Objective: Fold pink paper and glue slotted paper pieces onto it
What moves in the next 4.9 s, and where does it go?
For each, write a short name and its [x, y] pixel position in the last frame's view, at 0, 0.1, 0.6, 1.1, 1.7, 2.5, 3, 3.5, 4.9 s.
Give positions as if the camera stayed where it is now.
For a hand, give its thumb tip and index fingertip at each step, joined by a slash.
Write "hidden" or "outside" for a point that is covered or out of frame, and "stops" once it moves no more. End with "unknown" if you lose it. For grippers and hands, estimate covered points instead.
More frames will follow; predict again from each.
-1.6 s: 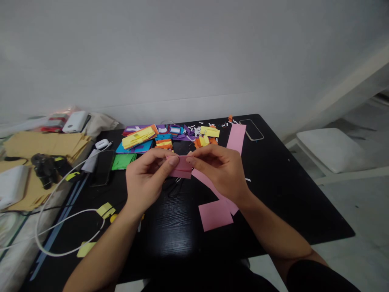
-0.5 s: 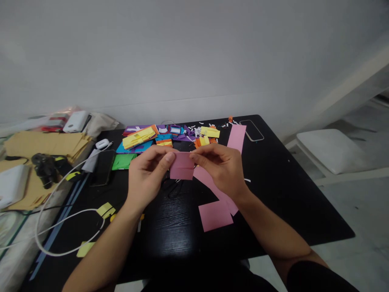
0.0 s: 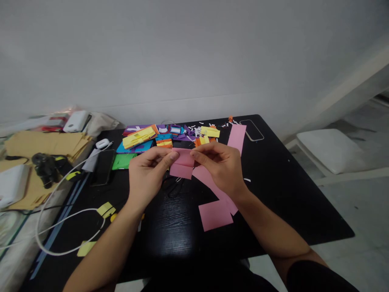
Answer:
small folded pink paper: [183, 163] [184, 160] [186, 174] [184, 176] [182, 173] [185, 173] [187, 173] [191, 169] [189, 161]
left hand: [178, 151]/[177, 153] [179, 151]/[178, 153] [189, 167]/[188, 169] [186, 170]/[187, 174] [184, 166]/[185, 169] [181, 165]/[181, 169] [185, 167]/[186, 168] [175, 160]/[175, 161] [180, 161]/[181, 148]
right hand: [188, 153]/[192, 152] [189, 151]/[194, 150] [182, 163]/[187, 164] [190, 171]/[191, 172] [186, 167]/[187, 169] [189, 166]/[191, 169] [188, 168]/[187, 168] [193, 164]/[194, 165] [192, 160]/[192, 145]

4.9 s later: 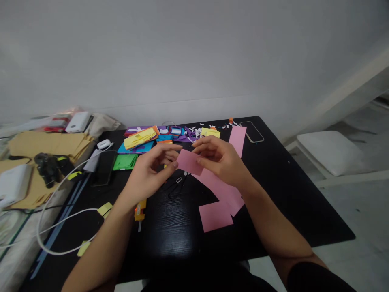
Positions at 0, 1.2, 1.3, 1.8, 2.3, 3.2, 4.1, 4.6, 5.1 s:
small folded pink paper: [190, 162] [184, 166] [185, 166] [188, 168] [191, 172] [187, 170] [184, 169] [185, 170] [182, 173]
left hand: [180, 162]/[182, 149] [176, 161]/[183, 154] [176, 162]/[182, 155] [180, 162]/[182, 159] [181, 165]/[187, 165] [178, 166]/[187, 163] [179, 164]/[181, 159] [177, 168]/[180, 163] [181, 162]/[180, 160]
right hand: [193, 160]/[192, 147] [192, 157]/[186, 148] [191, 157]/[186, 150] [187, 157]/[191, 156] [187, 160]/[187, 161] [188, 159]/[189, 154] [189, 163]/[187, 153] [191, 162]/[189, 153] [187, 165]/[186, 156]

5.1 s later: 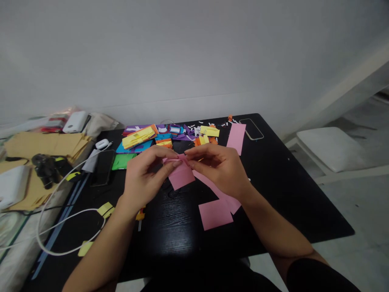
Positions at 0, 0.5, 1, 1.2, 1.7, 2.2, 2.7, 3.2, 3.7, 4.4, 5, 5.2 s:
small folded pink paper: [180, 172] [178, 173] [180, 175] [179, 175] [179, 174] [179, 173] [179, 174] [182, 174] [185, 173] stops
left hand: [179, 161]/[178, 159] [178, 159]/[173, 156] [178, 158]/[174, 156] [177, 156]/[174, 156] [178, 155]/[172, 155] [177, 154]/[171, 155] [178, 154]/[172, 156] [180, 157]/[175, 157] [179, 159]/[178, 155] [182, 164]/[181, 157] [181, 160]/[182, 164] [178, 161]/[179, 164]
right hand: [185, 164]/[184, 155] [186, 164]/[180, 156] [182, 165]/[177, 154] [182, 164]/[177, 154] [182, 166]/[176, 155] [182, 166]/[178, 156] [180, 164]/[179, 159] [178, 165]/[180, 158] [179, 163]/[183, 158] stops

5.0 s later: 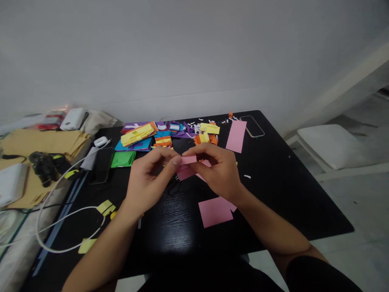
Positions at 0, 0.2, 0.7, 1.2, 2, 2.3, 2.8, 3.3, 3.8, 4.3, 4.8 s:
small folded pink paper: [187, 167] [185, 168] [184, 168] [184, 169] [183, 174] [183, 171] [182, 170] [184, 172] [184, 173] [191, 159] [186, 151]
left hand: [180, 158]/[181, 162] [177, 159]/[178, 162] [180, 157]/[181, 159] [178, 158]/[179, 160] [179, 161]/[181, 163] [177, 160]/[180, 161] [176, 160]/[178, 162] [180, 161]/[182, 164] [179, 161]/[180, 166] [172, 157]/[172, 159] [182, 158]/[174, 144]
right hand: [185, 160]/[182, 157] [186, 160]/[182, 154] [187, 157]/[183, 153] [187, 158]/[183, 155] [180, 164]/[179, 158] [183, 160]/[183, 156] [188, 157]/[191, 157] [183, 162]/[185, 162] [183, 164]/[185, 165] [194, 147]/[195, 150] [196, 143]/[199, 143]

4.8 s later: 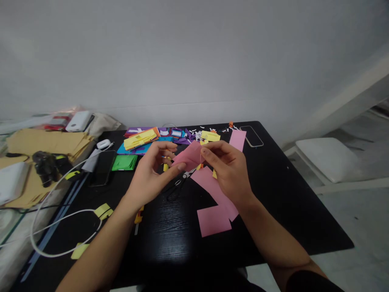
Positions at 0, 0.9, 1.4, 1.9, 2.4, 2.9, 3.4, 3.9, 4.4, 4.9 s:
small folded pink paper: [190, 157] [191, 165] [191, 174] [188, 177] [190, 169] [186, 169] [186, 175] [189, 177] [184, 175] [183, 174]
left hand: [185, 164]/[178, 150] [183, 160]/[176, 155] [181, 162]/[185, 160] [185, 165]/[185, 160] [182, 168]/[185, 164] [178, 165]/[181, 161] [184, 170]/[191, 169] [186, 174]/[192, 175] [185, 168]/[184, 168] [183, 166]/[181, 162]
right hand: [199, 150]/[202, 150] [190, 170]/[185, 147] [195, 172]/[182, 166] [192, 170]/[184, 171] [196, 163]/[188, 160] [181, 185]/[182, 160] [192, 162]/[187, 158] [193, 161]/[185, 157] [193, 167]/[182, 159] [192, 175]/[182, 156]

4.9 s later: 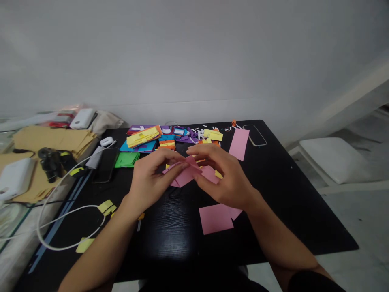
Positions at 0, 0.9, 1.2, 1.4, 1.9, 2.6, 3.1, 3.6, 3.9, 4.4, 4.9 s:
right hand: [195, 173]/[186, 153] [190, 162]/[187, 155] [191, 162]/[188, 154] [190, 163]/[187, 155] [192, 161]/[189, 156] [188, 166]/[188, 158] [192, 161]/[189, 159] [192, 162]/[190, 161] [191, 161]/[189, 161] [187, 165]/[187, 156] [201, 161]/[193, 158]

